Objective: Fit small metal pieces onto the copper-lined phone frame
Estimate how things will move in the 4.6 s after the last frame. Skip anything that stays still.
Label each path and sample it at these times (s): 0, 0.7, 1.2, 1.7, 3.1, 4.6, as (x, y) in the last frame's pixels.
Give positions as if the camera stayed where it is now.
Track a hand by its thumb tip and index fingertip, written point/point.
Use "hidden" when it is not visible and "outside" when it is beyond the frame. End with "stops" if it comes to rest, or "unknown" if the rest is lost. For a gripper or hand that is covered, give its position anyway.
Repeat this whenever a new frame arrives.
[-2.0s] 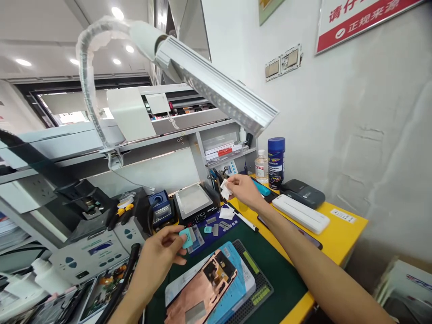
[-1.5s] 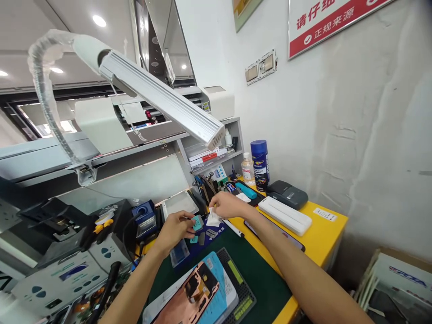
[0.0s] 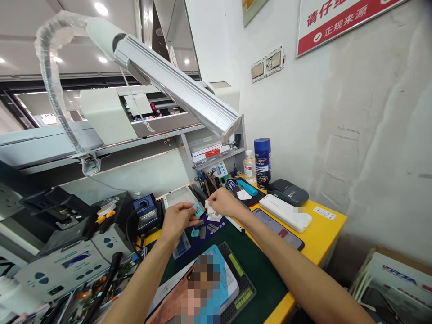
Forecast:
white cleaning cloth: (212, 213) (218, 207) (210, 213) (209, 244) (198, 222) (166, 262)
small metal piece with teal film: (199, 209) (213, 215) hidden hidden hidden hidden
left hand: (196, 204)/(196, 204) (213, 209)/(211, 210) (198, 206)/(201, 202) (182, 221)/(189, 224) outside (160, 256)/(165, 266)
right hand: (206, 206)/(208, 204) (218, 203)/(209, 193) (211, 207)/(196, 196) (208, 234)/(182, 220) (198, 216)/(188, 211) (160, 261)/(167, 256)

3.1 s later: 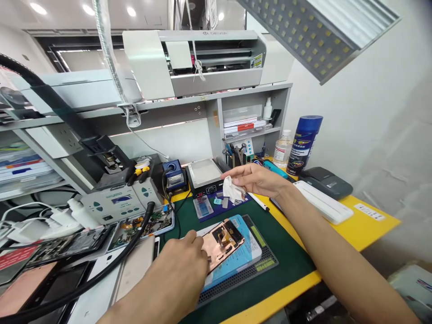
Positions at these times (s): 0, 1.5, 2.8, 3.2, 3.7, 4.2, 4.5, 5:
white cleaning cloth: (232, 190) (201, 217) (197, 219) (196, 215) (205, 195) (203, 199) (200, 207) (200, 219)
small silver metal plate: hidden hidden hidden hidden (190, 205) (190, 207) (192, 209) (188, 214)
left hand: (198, 266)/(196, 274) (196, 211)/(198, 221) (191, 203)/(190, 213) (188, 204)/(191, 213) (185, 206)/(189, 215) (184, 208)/(190, 216) (187, 208)/(192, 217) (192, 211)/(192, 228)
right hand: (234, 184)/(221, 178) (197, 214)/(199, 213) (191, 212)/(204, 220) (188, 205)/(204, 217) (203, 184)/(215, 201) (201, 187)/(207, 205) (198, 197)/(206, 215) (193, 214)/(212, 219)

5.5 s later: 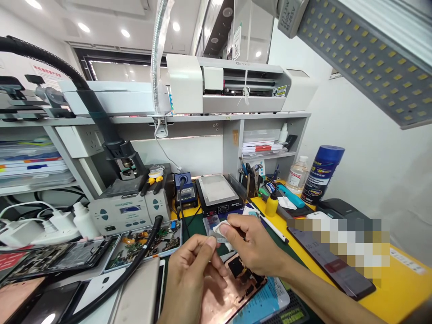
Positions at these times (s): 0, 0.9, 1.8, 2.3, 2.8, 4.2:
white cleaning cloth: (223, 231) (231, 229) (226, 232) (227, 229) (222, 245) (202, 279)
small silver metal plate: (218, 237) (215, 235) (202, 222) (211, 229) (198, 221) hidden
left hand: (219, 237)/(220, 257) (201, 259)/(219, 241) (194, 232)/(193, 225) (202, 247)/(213, 239) (194, 227)/(192, 221) (180, 213)/(180, 212)
right hand: (222, 226)/(241, 241) (228, 213)/(231, 235) (232, 217)/(222, 236) (233, 222)/(219, 230) (228, 245)/(206, 239) (209, 272)/(204, 283)

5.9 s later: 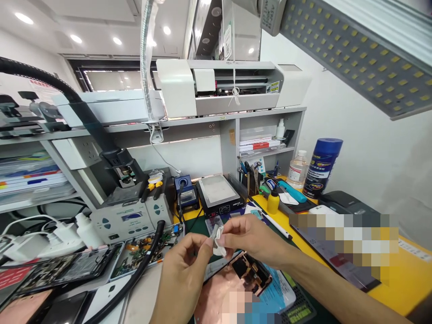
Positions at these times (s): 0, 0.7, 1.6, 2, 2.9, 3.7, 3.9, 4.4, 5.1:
white cleaning cloth: (218, 240) (222, 255) (212, 260) (212, 244) (222, 228) (259, 228) (266, 245) stops
small silver metal plate: (212, 239) hidden hidden (211, 243) (217, 241) (205, 237) (210, 238) (210, 239) (208, 251)
small yellow bottle: (273, 202) (273, 202) (273, 202) (273, 202) (273, 202) (273, 202) (273, 202) (273, 199) (243, 231)
left hand: (214, 237)/(213, 252) (218, 248)/(217, 265) (212, 240)/(210, 260) (208, 236)/(208, 250) (210, 236)/(211, 248) (201, 233)/(198, 244) (204, 238)/(200, 243) (206, 237)/(203, 245) (202, 243)/(201, 257)
right hand: (218, 244)/(220, 245) (225, 256)/(227, 265) (212, 254)/(220, 271) (212, 236)/(223, 254) (216, 221)/(219, 246) (261, 235)/(261, 227) (279, 222)/(280, 222) (269, 203)/(273, 199) (250, 240)/(240, 228)

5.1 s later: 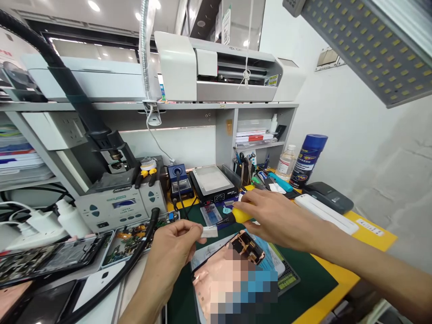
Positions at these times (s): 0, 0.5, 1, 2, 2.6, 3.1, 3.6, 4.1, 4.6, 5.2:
white cleaning cloth: (261, 226) (261, 226) (261, 226) (261, 226) (260, 223) (238, 212) (215, 229) (221, 234) (214, 218) (222, 220)
small yellow bottle: (242, 214) (243, 214) (247, 214) (264, 188) stops
left hand: (204, 225)/(204, 238) (205, 224)/(204, 237) (204, 223)/(203, 238) (204, 227)/(200, 234) (211, 228)/(205, 239) (210, 222)/(209, 237) (211, 224)/(209, 240) (215, 228)/(213, 243) (212, 221)/(210, 232) (215, 222)/(212, 238)
right hand: (248, 222)/(239, 211) (250, 222)/(243, 213) (253, 221)/(247, 214) (262, 186)/(265, 184) (259, 221)/(256, 224) (241, 203)/(242, 210) (214, 220)/(218, 237) (216, 234)/(223, 244) (212, 213)/(218, 231) (214, 218)/(226, 234)

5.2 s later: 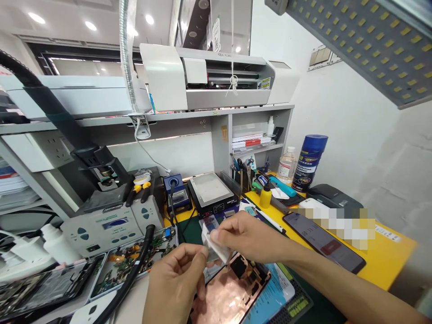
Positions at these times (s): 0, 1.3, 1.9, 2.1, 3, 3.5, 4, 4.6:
white cleaning cloth: (216, 245) (210, 251) (207, 250) (206, 253) (208, 254) (206, 243) (206, 237) (214, 232)
small silver metal plate: (211, 255) hidden hidden hidden (203, 257) (208, 253) (208, 247) (200, 236)
left hand: (211, 244)/(209, 262) (205, 247)/(205, 266) (206, 247)/(206, 267) (203, 245)/(203, 266) (200, 245)/(201, 264) (204, 249)/(205, 260) (204, 249)/(204, 261) (192, 239)/(195, 247)
right hand: (209, 241)/(224, 257) (215, 253)/(225, 260) (211, 255)/(222, 261) (212, 253)/(223, 263) (209, 247)/(222, 265) (212, 239)/(217, 254) (211, 221)/(223, 240) (216, 217)/(212, 241)

